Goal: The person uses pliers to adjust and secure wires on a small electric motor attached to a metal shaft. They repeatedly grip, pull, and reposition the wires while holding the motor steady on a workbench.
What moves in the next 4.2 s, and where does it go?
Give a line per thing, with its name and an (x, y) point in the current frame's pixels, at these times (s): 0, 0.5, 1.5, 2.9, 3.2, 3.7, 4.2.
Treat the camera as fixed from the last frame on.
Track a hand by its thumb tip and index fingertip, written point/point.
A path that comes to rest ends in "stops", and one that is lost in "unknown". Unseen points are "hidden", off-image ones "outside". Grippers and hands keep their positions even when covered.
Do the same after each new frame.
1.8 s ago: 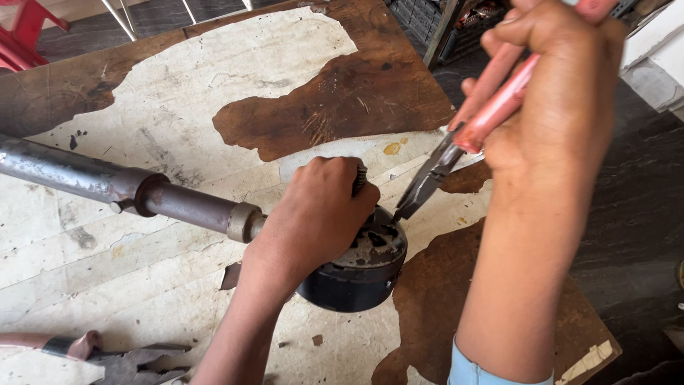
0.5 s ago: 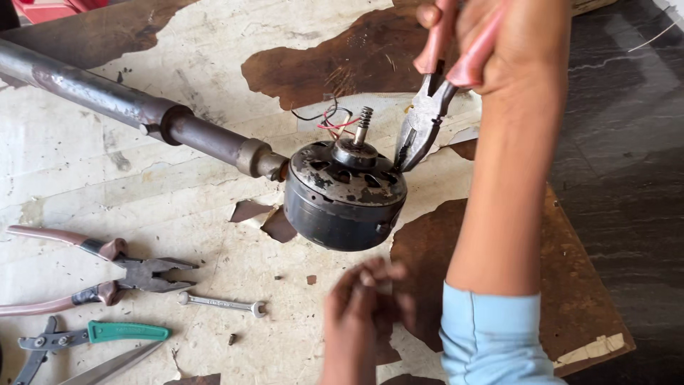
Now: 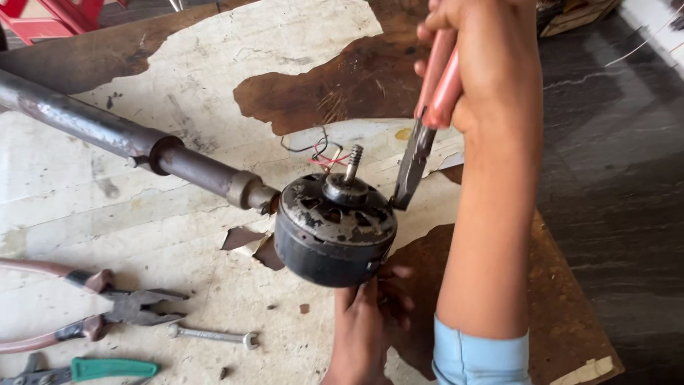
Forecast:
red-handled combination pliers: (429, 118) (447, 111) (437, 108) (465, 98) (467, 99) (489, 85) (476, 69)
left hand: (368, 271)/(382, 256) (371, 267)/(385, 268) (379, 261)/(400, 258) (401, 237)/(415, 229) (406, 235)/(413, 218) (415, 208)/(423, 208) (416, 203)/(436, 212)
right hand: (436, 12)/(435, 4) (486, 5)/outside outside (512, 11)/outside outside outside outside

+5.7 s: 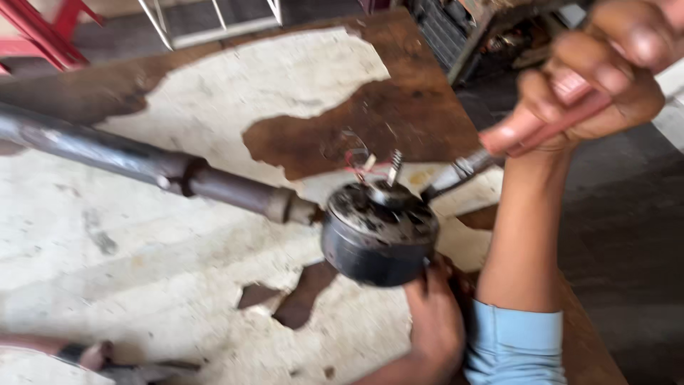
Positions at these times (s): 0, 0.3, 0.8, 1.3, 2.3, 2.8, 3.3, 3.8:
red-handled combination pliers: (502, 141) (467, 125) (475, 124) (496, 122) (498, 126) (481, 116) (502, 122) (487, 120)
left hand: (432, 256)/(440, 260) (431, 256)/(442, 268) (434, 259)/(445, 269) (439, 259)/(445, 267) (439, 258)/(448, 262) (527, 272)/(510, 251) (471, 156)/(439, 164) (467, 168)/(453, 151)
right hand: (599, 66)/(644, 8) (510, 38)/(502, 8) (522, 38)/outside (557, 30)/outside (572, 40)/(589, 4) (551, 21)/outside (575, 26)/(585, 1) (544, 12)/outside

